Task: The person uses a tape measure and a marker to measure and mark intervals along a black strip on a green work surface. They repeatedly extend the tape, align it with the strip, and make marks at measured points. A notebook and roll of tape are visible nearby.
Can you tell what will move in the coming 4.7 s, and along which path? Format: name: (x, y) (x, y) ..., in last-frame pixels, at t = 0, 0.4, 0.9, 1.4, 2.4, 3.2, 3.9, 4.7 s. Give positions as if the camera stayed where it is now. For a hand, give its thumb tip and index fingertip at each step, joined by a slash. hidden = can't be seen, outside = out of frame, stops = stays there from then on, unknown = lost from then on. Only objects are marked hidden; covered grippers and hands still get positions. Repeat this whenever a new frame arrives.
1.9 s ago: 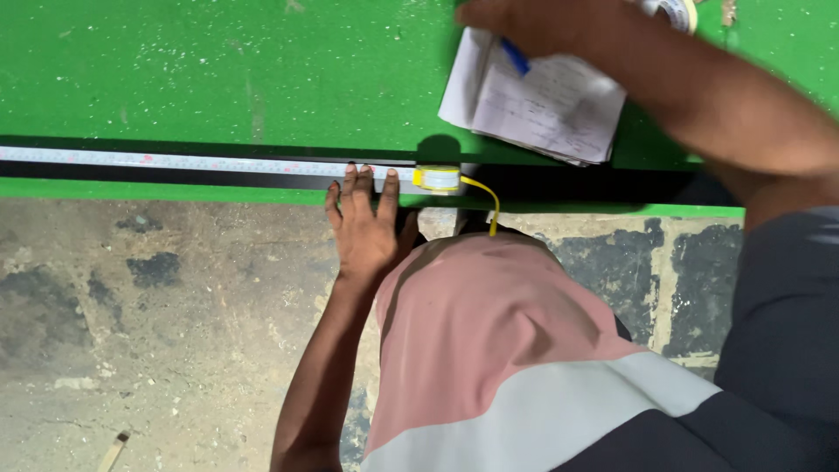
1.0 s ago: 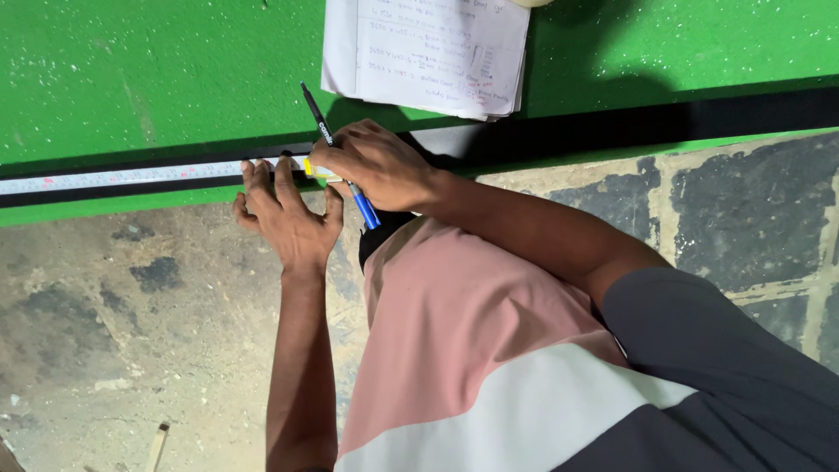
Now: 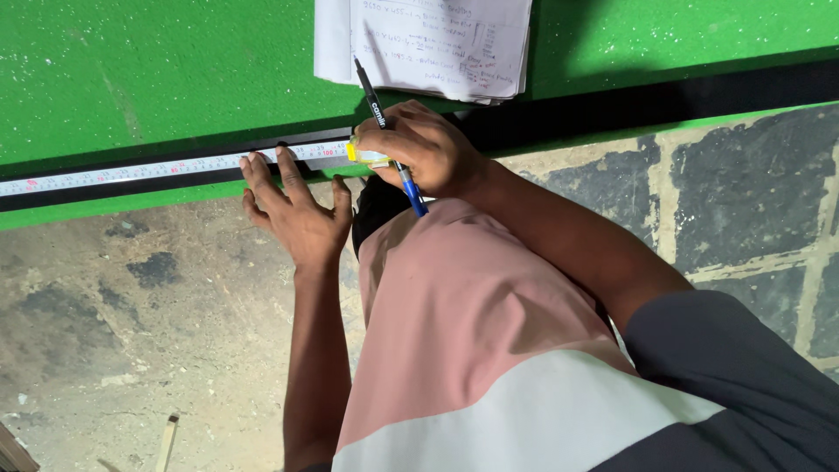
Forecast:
left hand: (336, 179)/(277, 147) (367, 176)/(314, 143) (368, 173)/(312, 137) (350, 178)/(304, 143) (363, 177)/(321, 143) stops
right hand: (377, 166)/(359, 139) (375, 165)/(358, 140) (371, 159)/(364, 137) (370, 160)/(360, 133) (373, 157)/(366, 134) (380, 162)/(360, 124) stops

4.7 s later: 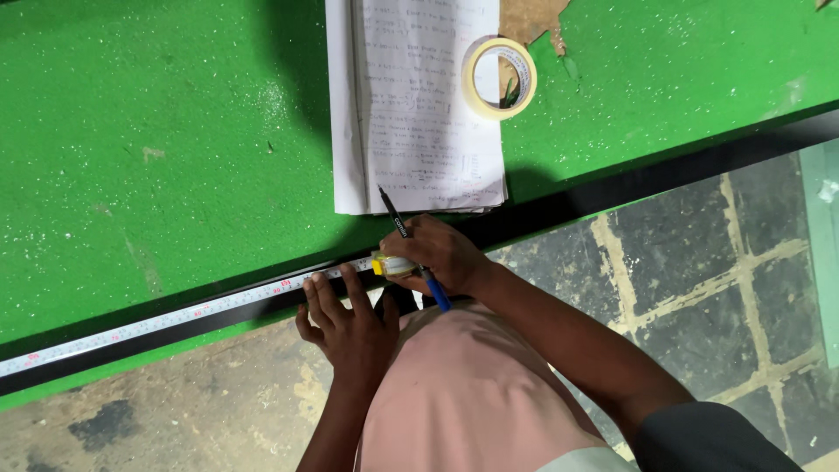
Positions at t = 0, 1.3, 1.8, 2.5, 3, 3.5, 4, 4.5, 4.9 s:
yellow tape measure: (393, 265) (397, 259) (433, 252) (490, 233) (519, 225) (544, 216) (557, 211) (564, 203) (564, 204)
black marker with blue cap: (413, 248) (418, 242) (455, 235) (514, 219) (543, 209) (570, 200) (583, 194) (589, 186) (588, 185)
left hand: (387, 286)/(342, 265) (406, 284)/(350, 264) (407, 277)/(351, 262) (425, 276)/(375, 253) (452, 269)/(405, 245) (476, 265)/(434, 237) (515, 253)/(482, 227) (536, 243)/(501, 216) (536, 242)/(503, 217)
right hand: (393, 278)/(386, 247) (397, 275)/(393, 252) (440, 265)/(436, 243) (490, 252)/(491, 222) (516, 239)/(521, 212) (537, 233)/(548, 206) (552, 226)/(563, 201) (560, 220)/(571, 195) (558, 219)/(569, 193)

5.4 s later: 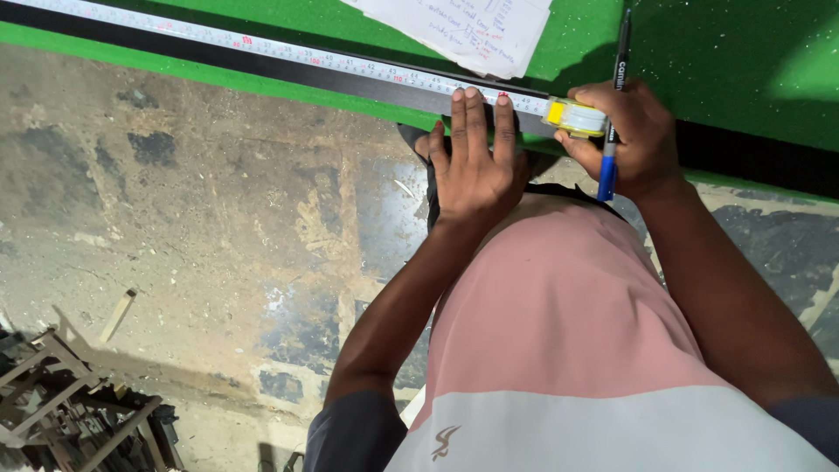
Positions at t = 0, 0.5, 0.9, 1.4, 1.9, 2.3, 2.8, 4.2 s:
yellow tape measure: (575, 118) (576, 118) (577, 117) (576, 116) (576, 116) (577, 117) (576, 116) (538, 114)
black marker with blue cap: (616, 105) (616, 106) (617, 106) (616, 106) (617, 106) (616, 106) (616, 105) (573, 115)
left hand: (516, 144)/(501, 94) (517, 147)/(500, 96) (514, 144)/(500, 96) (515, 147)/(499, 98) (519, 149)/(500, 96) (519, 149)/(500, 97) (520, 146)/(500, 94) (497, 134)/(493, 94)
right hand: (561, 134)/(584, 97) (561, 134)/(583, 98) (559, 133)/(586, 101) (559, 133)/(585, 100) (559, 133)/(583, 96) (559, 133)/(584, 99) (559, 133)/(584, 99) (534, 104)/(533, 88)

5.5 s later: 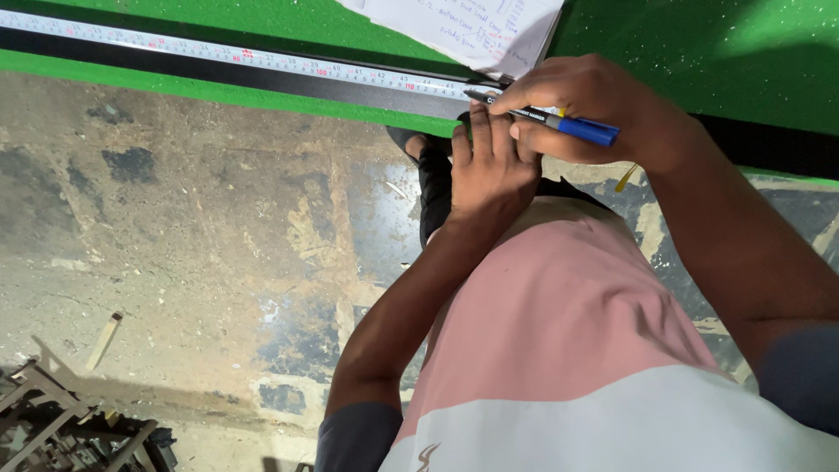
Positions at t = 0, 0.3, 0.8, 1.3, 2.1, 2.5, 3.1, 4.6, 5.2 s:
yellow tape measure: (556, 115) (559, 110) (542, 113) (539, 112) (550, 114) (549, 119) (551, 116) (568, 103) (575, 114)
black marker with blue cap: (541, 115) (543, 114) (526, 117) (527, 117) (535, 123) (524, 123) (526, 121) (579, 93) (597, 109)
left hand: (523, 140)/(513, 112) (524, 142)/(512, 117) (523, 138)/(505, 111) (520, 138)/(502, 111) (523, 140)/(505, 115) (527, 145)/(508, 115) (528, 147)/(509, 119) (527, 133)/(517, 94) (547, 154)/(519, 101)
right hand: (523, 134)/(500, 105) (528, 132)/(504, 102) (515, 137)/(500, 104) (515, 138)/(500, 104) (517, 135)/(497, 102) (510, 144)/(482, 106) (513, 142)/(486, 107) (545, 116)/(540, 78) (561, 133)/(577, 103)

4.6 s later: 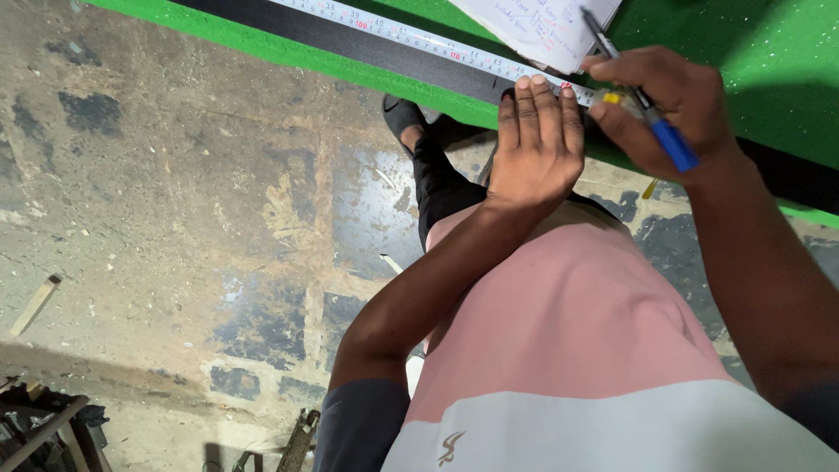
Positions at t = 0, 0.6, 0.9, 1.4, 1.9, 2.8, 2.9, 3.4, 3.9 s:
yellow tape measure: (619, 102) (618, 116) (644, 122) (679, 139) (730, 151) outside outside outside outside
black marker with blue cap: (638, 92) (644, 113) (671, 121) (709, 141) (764, 157) outside outside outside outside
left hand: (564, 129)/(561, 87) (579, 154)/(562, 96) (599, 158)/(588, 100) (643, 172)/(632, 119) (678, 184)/(676, 133) (791, 212)/(793, 168) (794, 212)/(796, 168) (800, 214)/(803, 171) outside
right hand: (596, 111)/(601, 71) (600, 133)/(628, 103) (620, 141)/(654, 111) (662, 152)/(691, 127) (711, 171)/(747, 146) (817, 203)/outside (820, 201)/outside (832, 203)/outside outside

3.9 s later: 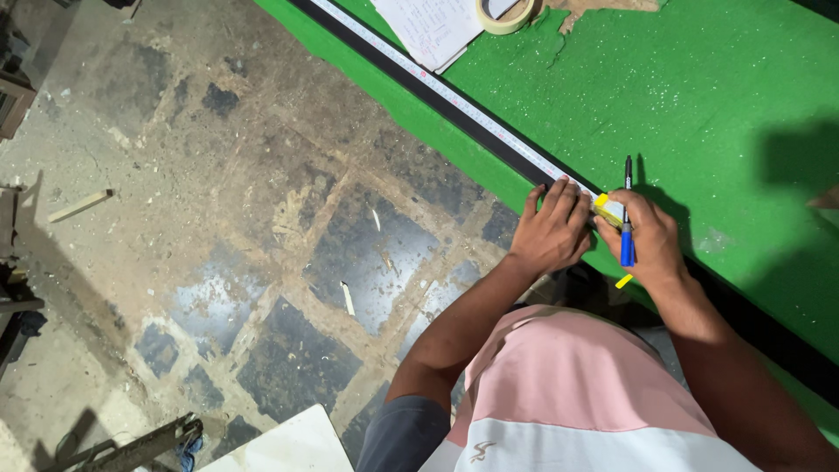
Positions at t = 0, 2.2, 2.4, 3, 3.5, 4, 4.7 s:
black marker with blue cap: (627, 211) hidden (464, 31) (483, 33) (635, 167) (651, 205) (651, 213)
open notebook: (433, 24) hidden (500, 76) (536, 67) stops
roll of masking tape: (505, 9) hidden (597, 29) (628, 34) (612, 35) stops
left hand: (585, 235)/(584, 192) (568, 210)/(581, 186) (569, 209)/(581, 186) (584, 222)/(594, 193) stops

